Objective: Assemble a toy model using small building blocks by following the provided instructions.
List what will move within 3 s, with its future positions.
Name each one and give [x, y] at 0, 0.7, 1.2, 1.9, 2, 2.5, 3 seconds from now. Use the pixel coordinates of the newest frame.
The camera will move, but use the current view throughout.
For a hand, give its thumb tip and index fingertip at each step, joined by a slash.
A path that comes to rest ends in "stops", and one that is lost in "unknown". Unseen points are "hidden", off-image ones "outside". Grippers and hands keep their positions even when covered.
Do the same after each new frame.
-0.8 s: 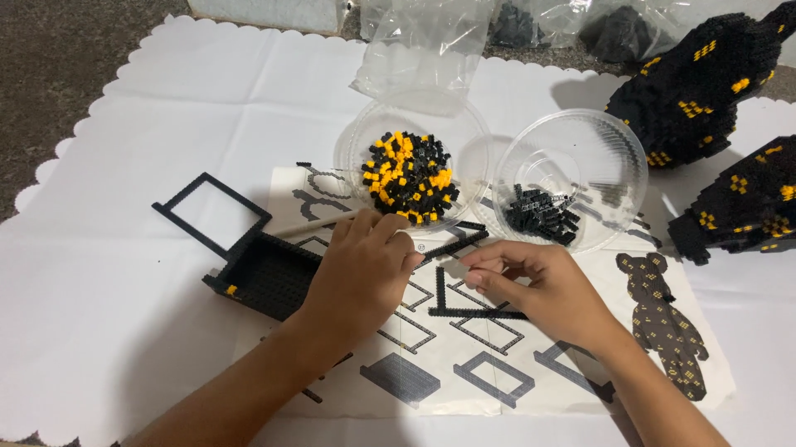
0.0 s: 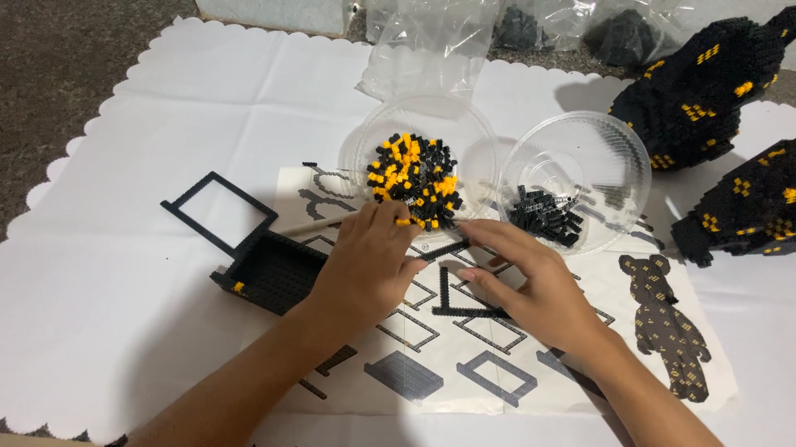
L-shaped black block assembly: [458, 307] [458, 307] [458, 307] [458, 307] [458, 307] [455, 285] [511, 255]
left hand: [421, 263]/[419, 230] [390, 206]/[392, 183] [439, 173]/[449, 167] [443, 142]/[459, 137] [451, 161]/[457, 162] [445, 208]/[457, 197] [443, 200]/[454, 187]
right hand: [463, 271]/[460, 221] [462, 273]/[456, 226] [453, 282]/[456, 222] [475, 253]/[470, 239] [441, 311]/[453, 246] [444, 316]/[443, 237] [508, 242]/[517, 210]

